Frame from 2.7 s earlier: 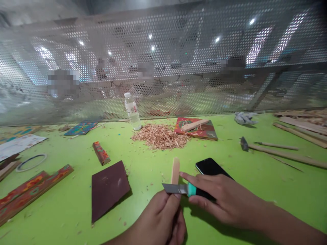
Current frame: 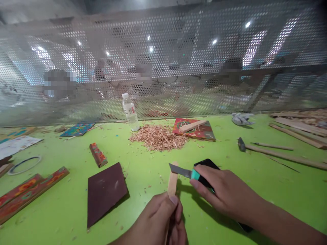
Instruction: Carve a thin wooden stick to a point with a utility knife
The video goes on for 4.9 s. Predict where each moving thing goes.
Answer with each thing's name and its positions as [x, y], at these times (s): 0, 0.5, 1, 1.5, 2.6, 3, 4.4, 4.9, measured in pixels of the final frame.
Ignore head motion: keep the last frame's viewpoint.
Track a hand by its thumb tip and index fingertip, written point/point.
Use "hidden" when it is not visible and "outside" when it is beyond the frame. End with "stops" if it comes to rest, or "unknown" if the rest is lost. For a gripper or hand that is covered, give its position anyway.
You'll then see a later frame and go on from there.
thin wooden stick: [172, 191] [172, 185] [172, 184] [172, 186] [174, 182] [172, 187] [172, 188] [170, 181]
teal and black utility knife: [195, 176] [190, 197] [190, 193] [200, 169] [191, 187] [199, 168] [191, 179] [188, 189]
left hand: [176, 191]/[182, 216] [177, 194]/[180, 217] [178, 196]/[182, 221] [175, 188]/[178, 220] [177, 188]/[181, 210] [175, 185]/[180, 208] [178, 193]/[182, 205] [175, 185]/[181, 202]
right hand: [191, 181]/[198, 184] [187, 208]/[193, 208] [186, 199]/[194, 198] [196, 174]/[201, 179] [187, 191]/[189, 187] [196, 172]/[195, 168] [188, 182]/[190, 180] [183, 195]/[189, 195]

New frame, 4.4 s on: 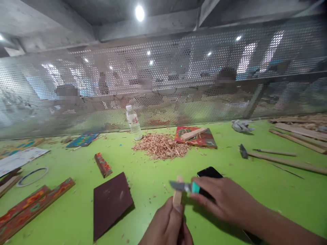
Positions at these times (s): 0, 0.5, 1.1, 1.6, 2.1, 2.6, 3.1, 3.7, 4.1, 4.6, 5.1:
thin wooden stick: [177, 197] [175, 190] [175, 189] [174, 192] [175, 186] [176, 194] [181, 202] [177, 189] [175, 194] [172, 198] [170, 208]
teal and black utility knife: [195, 188] [193, 199] [192, 196] [203, 174] [194, 192] [206, 171] [206, 162] [192, 195] [207, 158] [231, 176] [236, 172]
left hand: [183, 202]/[188, 216] [179, 194]/[187, 213] [181, 195]/[188, 215] [179, 193]/[185, 214] [181, 195]/[185, 218] [180, 196]/[185, 216] [180, 200]/[187, 211] [180, 200]/[188, 217] [181, 199]/[186, 218] [173, 195]/[175, 212] [172, 194]/[177, 216]
right hand: [192, 190]/[195, 189] [188, 204]/[194, 205] [188, 203]/[190, 195] [198, 178]/[201, 179] [191, 199]/[192, 193] [199, 176]/[205, 179] [198, 170]/[203, 175] [186, 203]/[196, 202] [202, 158]/[208, 165] [232, 192]/[233, 182] [230, 179]/[239, 181]

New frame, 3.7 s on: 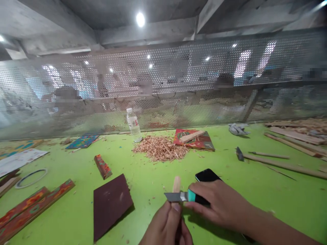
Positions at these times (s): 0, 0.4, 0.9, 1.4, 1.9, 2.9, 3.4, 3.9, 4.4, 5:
thin wooden stick: [176, 190] [174, 195] [171, 199] [169, 208] [171, 212] [182, 203] [186, 217] [187, 202] [175, 197] [175, 201]
teal and black utility knife: [191, 196] [205, 160] [228, 178] [232, 174] [197, 147] [204, 175] [207, 199] [211, 203] [212, 195] [202, 200]
left hand: [179, 200]/[187, 217] [180, 199]/[184, 218] [173, 196]/[174, 213] [171, 195]/[176, 216] [172, 198]/[180, 216] [183, 213]/[183, 230] [187, 220]/[185, 226] [194, 206]/[188, 206] [173, 197]/[176, 202] [173, 198]/[174, 202]
right hand: [185, 204]/[195, 202] [200, 160]/[206, 166] [229, 193]/[230, 183] [227, 180]/[235, 182] [194, 151]/[196, 151] [206, 182]/[196, 173] [203, 218]/[200, 204] [202, 222]/[202, 212] [211, 209]/[201, 195] [201, 209]/[199, 203]

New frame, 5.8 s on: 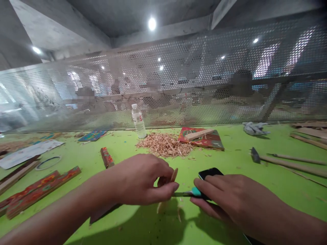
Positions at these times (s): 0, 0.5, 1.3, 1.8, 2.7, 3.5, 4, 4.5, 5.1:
thin wooden stick: [169, 188] [166, 187] [164, 183] [164, 184] [164, 185] [161, 185] [158, 185] stops
teal and black utility knife: [196, 193] [194, 199] [188, 180] [189, 181] [184, 185] [186, 189] [182, 203] [172, 209] [174, 212]
left hand: [174, 188]/[166, 198] [175, 173]/[164, 180] [169, 169]/[163, 177] [171, 170]/[164, 178] [171, 173]/[161, 183] [164, 177]/[159, 185] [159, 175]/[154, 185] [162, 173]/[154, 184] [162, 175]/[153, 187]
right hand: [197, 198]/[196, 190] [194, 203]/[201, 205] [185, 184]/[192, 187] [186, 185]/[195, 191] [180, 189]/[191, 196] [187, 188]/[182, 186] [195, 198]/[175, 193] [176, 196]/[165, 193] [176, 191]/[165, 196]

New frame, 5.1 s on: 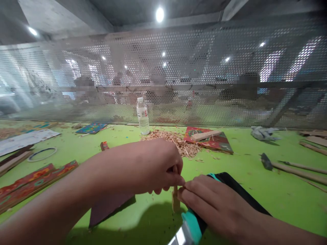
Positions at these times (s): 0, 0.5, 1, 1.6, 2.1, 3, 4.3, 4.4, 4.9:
thin wooden stick: [176, 194] [171, 192] [165, 194] [176, 193] [181, 179] [183, 173] [183, 168] [184, 168] [181, 164]
teal and black utility knife: [192, 225] [193, 227] [217, 200] [200, 193] [221, 184] [203, 191] [199, 190] [198, 190] [198, 185]
left hand: [179, 180]/[169, 194] [166, 175]/[159, 186] [150, 185]/[145, 189] [195, 211]/[186, 200] [201, 194]/[195, 185] [202, 187]/[195, 184] [197, 175]/[186, 204] [197, 173]/[187, 202] [190, 167]/[189, 197]
right hand: [194, 200]/[178, 203] [190, 204]/[184, 214] [223, 204]/[224, 211] [198, 201]/[202, 205] [217, 187]/[218, 195] [201, 200]/[200, 197] [195, 195]/[201, 204] [194, 196]/[200, 203] [195, 188]/[202, 194]

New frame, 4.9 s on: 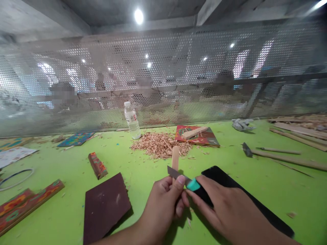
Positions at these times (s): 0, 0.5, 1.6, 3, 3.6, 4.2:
thin wooden stick: [175, 167] [194, 184] [198, 187] [192, 182] [191, 181] [189, 179]
teal and black utility knife: [193, 185] [207, 178] [213, 176] [213, 194] [208, 193] [207, 193]
left hand: [184, 170]/[186, 199] [208, 191]/[209, 206] [215, 204]/[224, 210] [207, 199]/[203, 204] [205, 190]/[207, 202] [205, 188]/[206, 191]
right hand: [190, 190]/[197, 193] [197, 186]/[193, 183] [200, 184]/[198, 190] [212, 201]/[212, 200] [206, 200]/[204, 197] [203, 198]/[197, 190]

